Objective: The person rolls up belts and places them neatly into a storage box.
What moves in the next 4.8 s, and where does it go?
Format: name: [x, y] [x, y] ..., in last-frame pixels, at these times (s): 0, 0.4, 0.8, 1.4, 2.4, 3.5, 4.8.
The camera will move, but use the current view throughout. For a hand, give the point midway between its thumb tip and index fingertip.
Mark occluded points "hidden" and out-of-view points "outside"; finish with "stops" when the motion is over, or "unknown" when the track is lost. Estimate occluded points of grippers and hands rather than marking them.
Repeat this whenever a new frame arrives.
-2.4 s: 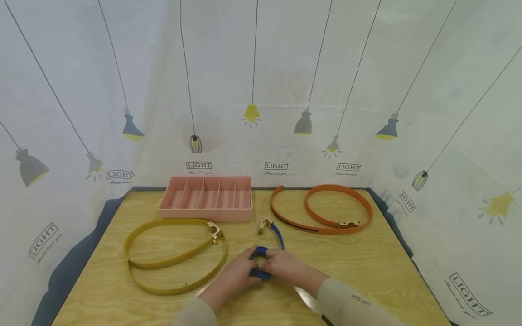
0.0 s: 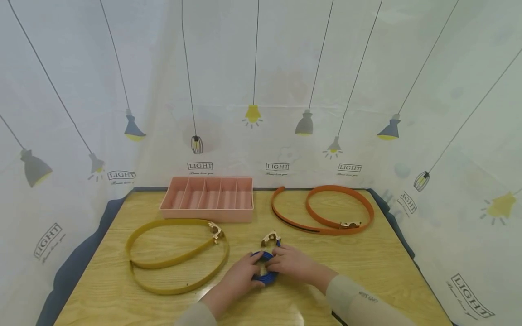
left hand: [262, 277] [261, 281] [267, 273] [264, 274] [265, 274] [262, 277] [258, 265]

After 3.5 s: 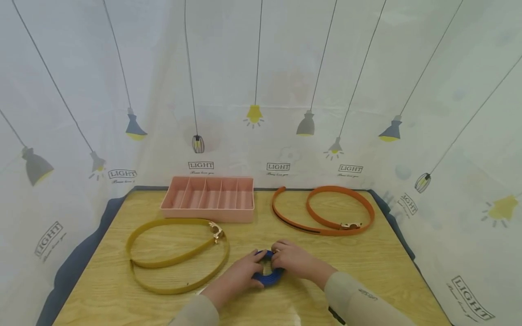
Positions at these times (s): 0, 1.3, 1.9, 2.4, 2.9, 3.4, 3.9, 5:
blue belt: [268, 267] [266, 264] [264, 250] [255, 230] [245, 207] [246, 192] [245, 191] [244, 197]
left hand: [262, 278] [259, 265] [260, 256] [255, 239] [246, 216] [246, 201] stops
right hand: [275, 262] [274, 257] [275, 236] [259, 236] [249, 215] [248, 200] stops

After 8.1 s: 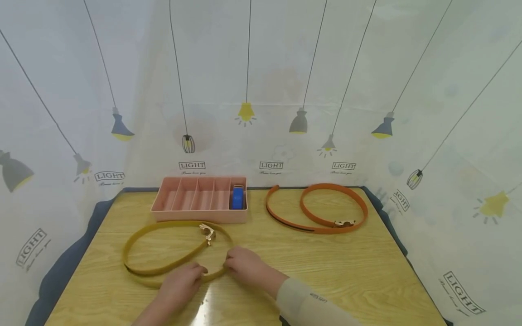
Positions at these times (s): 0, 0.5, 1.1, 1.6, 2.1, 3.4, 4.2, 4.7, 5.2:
yellow belt: [178, 254] [186, 249] [189, 249] [194, 250] [205, 251] [235, 254] [255, 252] stops
right hand: [229, 263] [231, 264] [235, 257] [237, 259] [244, 262] [276, 260] [298, 258] [300, 258] [304, 251]

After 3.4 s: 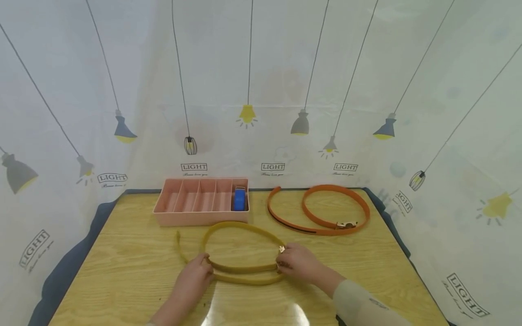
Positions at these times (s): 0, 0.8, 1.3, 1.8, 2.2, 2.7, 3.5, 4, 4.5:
yellow belt: [237, 255] [257, 254] [259, 256] [260, 254] [260, 255] [262, 257] [304, 245] [304, 247] [304, 250]
right hand: [278, 262] [300, 260] [302, 260] [306, 252] [308, 251] [309, 255] [322, 241] [321, 242] [306, 249]

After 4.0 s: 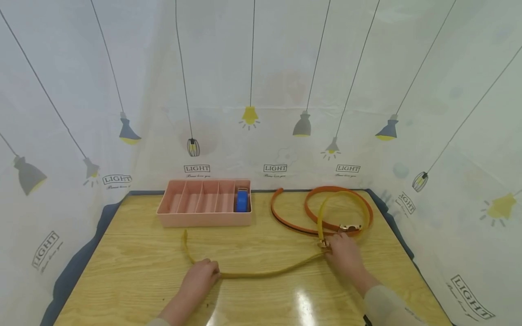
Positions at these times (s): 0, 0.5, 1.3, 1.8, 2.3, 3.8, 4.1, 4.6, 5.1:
yellow belt: [306, 248] [306, 251] [311, 250] [312, 245] [311, 244] [313, 243] stops
left hand: [223, 270] [226, 267] [240, 264] [220, 247] [203, 238] [224, 245] [221, 241] [224, 248] [224, 254]
right hand: [323, 243] [308, 250] [266, 259] stops

